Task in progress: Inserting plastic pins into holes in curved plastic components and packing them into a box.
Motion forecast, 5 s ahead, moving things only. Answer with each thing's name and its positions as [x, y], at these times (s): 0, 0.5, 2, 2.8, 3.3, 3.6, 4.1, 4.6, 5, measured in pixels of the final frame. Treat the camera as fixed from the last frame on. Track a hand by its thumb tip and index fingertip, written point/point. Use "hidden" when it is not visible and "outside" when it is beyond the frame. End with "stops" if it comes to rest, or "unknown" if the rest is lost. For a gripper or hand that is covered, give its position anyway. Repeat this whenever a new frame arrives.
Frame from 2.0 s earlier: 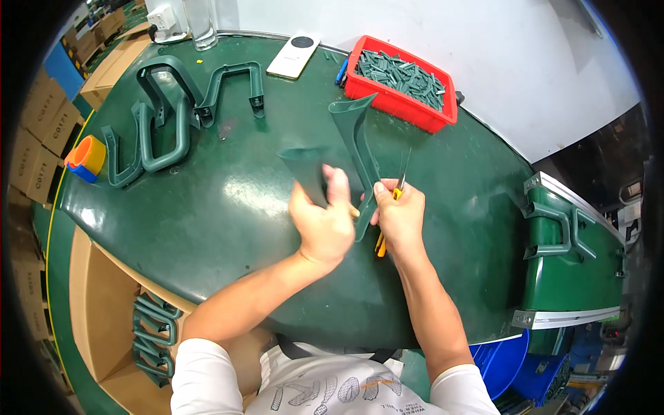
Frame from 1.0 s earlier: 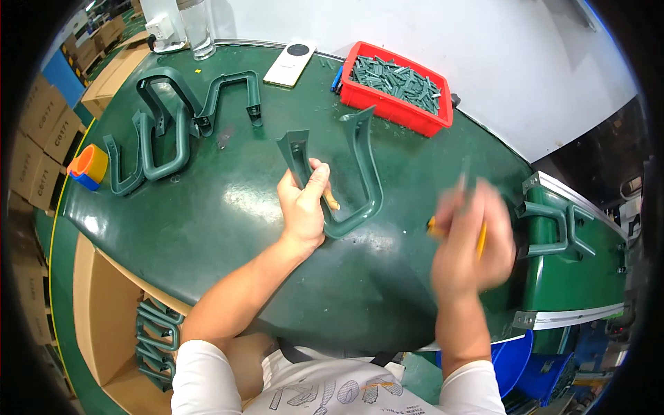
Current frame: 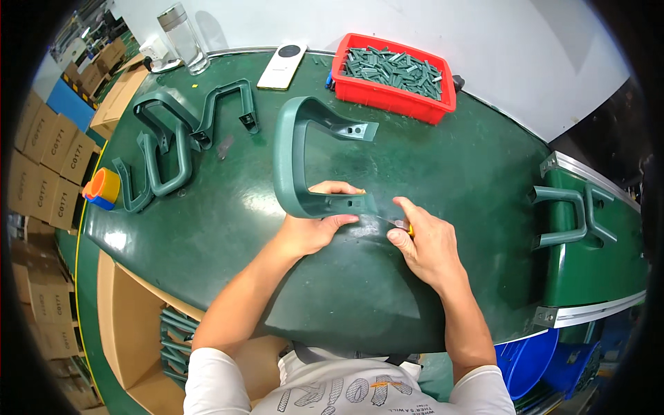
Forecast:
yellow utility knife: [409, 229] [415, 238] [406, 246] [402, 246] [403, 258] [412, 246] [408, 232] [451, 200] [428, 210]
green U-shaped plastic handle: [287, 156] [301, 155] [251, 157] [265, 159] [260, 156] [263, 153] [267, 157] [279, 161] [285, 161]
left hand: [358, 219]/[356, 193] [360, 228]/[358, 206] [351, 241]/[344, 212] [358, 259]/[354, 221] [354, 246]/[345, 210] [348, 230]/[337, 198] [350, 235]/[343, 202] [360, 262]/[358, 224] [361, 269]/[358, 230]
right hand: [389, 229]/[398, 204] [389, 233]/[399, 232] [389, 242]/[395, 242] [396, 237]/[397, 259] [386, 258]/[394, 271] [389, 250]/[390, 241] [395, 234]/[403, 226] [447, 194]/[448, 194] [421, 208]/[422, 205]

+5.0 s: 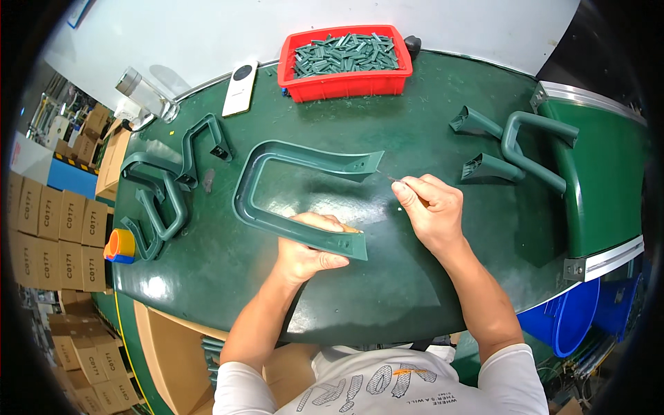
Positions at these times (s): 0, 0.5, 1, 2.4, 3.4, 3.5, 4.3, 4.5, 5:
yellow utility knife: [407, 187] [411, 192] [441, 171] [428, 220] [447, 210] [450, 209] [459, 193] [458, 194] [444, 176]
green U-shaped plastic handle: [246, 184] [246, 186] [254, 187] [253, 184] [225, 200] [212, 212] [244, 339] [250, 335] hidden
left hand: [346, 265]/[334, 227] [345, 272]/[336, 233] [351, 286]/[347, 250] [350, 274]/[345, 242] [319, 255]/[303, 230] [307, 261]/[291, 237] [273, 326]/[277, 332] [274, 318]/[288, 331] [218, 341]/[226, 341]
right hand: [397, 187]/[399, 183] [395, 187]/[398, 185] [430, 157]/[428, 164] [417, 184]/[411, 213] [438, 163]/[422, 182] [444, 160]/[429, 178] [451, 146]/[436, 161] [450, 148]/[434, 164] [443, 180]/[444, 161]

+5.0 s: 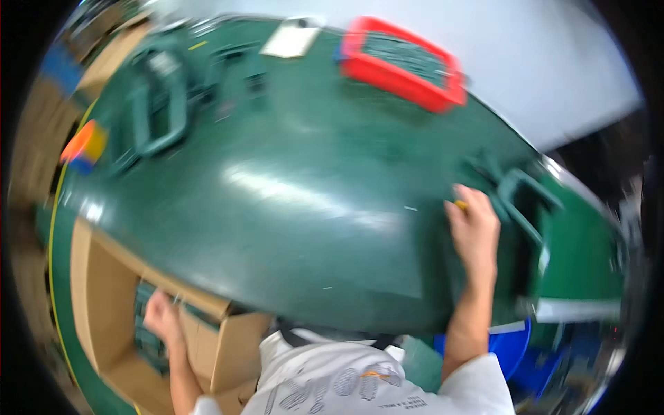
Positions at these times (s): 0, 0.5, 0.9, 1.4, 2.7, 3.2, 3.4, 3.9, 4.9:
yellow utility knife: [461, 205] [501, 214] [498, 228] [412, 206] [410, 259] [424, 190] [427, 201] [403, 241] [398, 232]
green U-shaped plastic handle: [498, 195] [516, 207] [431, 226] [369, 209] [357, 186] [374, 217] [388, 212] [233, 69] [298, 141]
green U-shaped plastic handle: [507, 187] [507, 187] [494, 224] [440, 244] [440, 244] [440, 244] [440, 244] [391, 262] [490, 170]
left hand: [163, 289]/[170, 292] [243, 253]/[239, 267] [350, 192]/[347, 178] [334, 130]/[338, 147] [331, 124]/[327, 129] [342, 132]/[361, 136] [368, 160]/[371, 122] [343, 137]/[331, 113] [345, 220]/[344, 197]
right hand: [458, 208]/[465, 193] [490, 223]/[505, 204] [486, 229]/[478, 209] [392, 199]/[399, 182] [398, 239]/[396, 240] [412, 176]/[420, 164] [403, 188]/[400, 181] [374, 242]/[388, 217] [380, 229]/[389, 223]

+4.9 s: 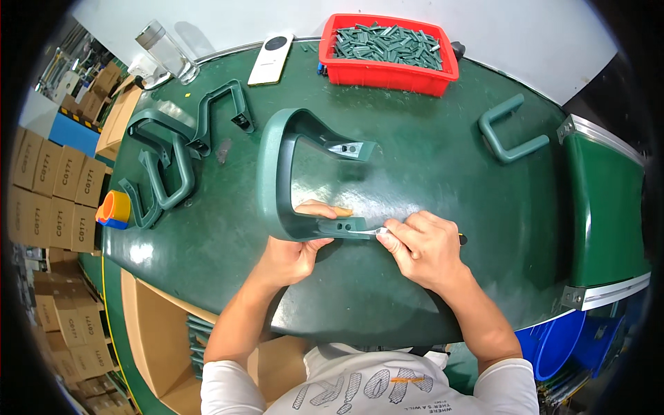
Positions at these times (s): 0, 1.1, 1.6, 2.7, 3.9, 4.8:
yellow utility knife: [405, 234] [403, 243] [402, 247] [410, 230] [402, 232] [427, 211]
green U-shaped plastic handle: [273, 173] [210, 187] [214, 181] [235, 184] [236, 179] [250, 179]
left hand: [337, 239]/[332, 215] [338, 246]/[316, 213] [335, 254]/[316, 220] [352, 278]/[338, 242] [334, 244]/[319, 216] [344, 286]/[332, 244]
right hand: [384, 236]/[393, 227] [384, 246]/[390, 239] [382, 251]/[389, 242] [396, 228]/[396, 231] [390, 236]/[401, 226] [413, 207]/[418, 201]

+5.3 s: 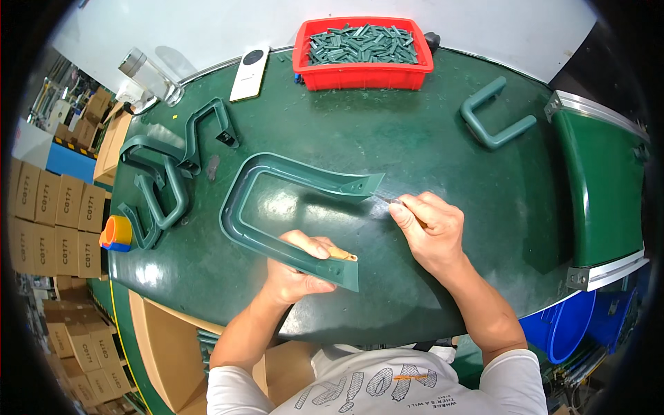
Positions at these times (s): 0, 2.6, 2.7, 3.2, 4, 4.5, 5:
yellow utility knife: [410, 213] [417, 248] [429, 244] [464, 211] [459, 198] [476, 141] [422, 222]
green U-shaped plastic handle: [234, 196] [245, 179] [202, 193] [177, 357] [241, 369] hidden hidden
green U-shaped plastic handle: [474, 126] [474, 126] [474, 126] [474, 126] [474, 126] [469, 136] [372, 228]
left hand: [333, 292]/[320, 253] [328, 261]/[315, 233] [318, 244]/[296, 220] [217, 356]/[209, 358] [263, 379]/[257, 369] [224, 313]/[229, 306] [313, 182]/[321, 179]
right hand: [393, 208]/[399, 201] [412, 236]/[411, 251] [416, 219]/[410, 236] [459, 158]/[446, 179] [444, 183]/[438, 174] [468, 147]/[480, 144] [392, 217]/[386, 194]

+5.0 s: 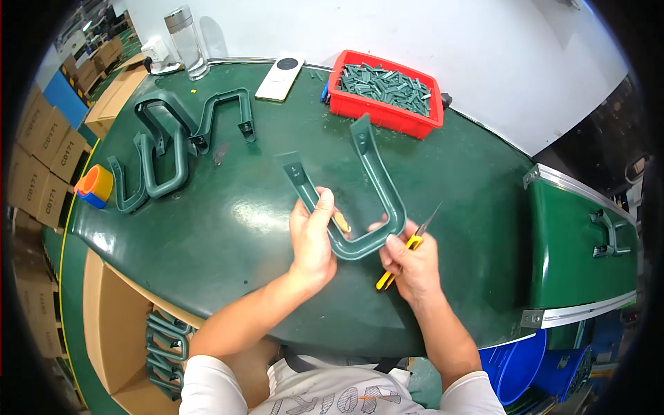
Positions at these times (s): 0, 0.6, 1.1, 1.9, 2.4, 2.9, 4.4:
yellow utility knife: [410, 247] [393, 230] [386, 231] [388, 220] [363, 259] [413, 190] [394, 245]
green U-shaped plastic handle: [368, 244] [346, 250] [343, 245] [349, 240] [329, 233] [347, 252] [300, 178]
left hand: [327, 193]/[330, 192] [307, 201]/[307, 200] [304, 204]/[301, 200] [322, 215]/[313, 207] [314, 203]/[303, 201] [309, 194]/[315, 191] [349, 251]/[345, 228]
right hand: [388, 238]/[383, 219] [364, 227]/[373, 216] [363, 217]/[370, 206] [367, 208]/[367, 213] [337, 254]/[338, 266] [392, 177]/[401, 164] [378, 241]/[388, 242]

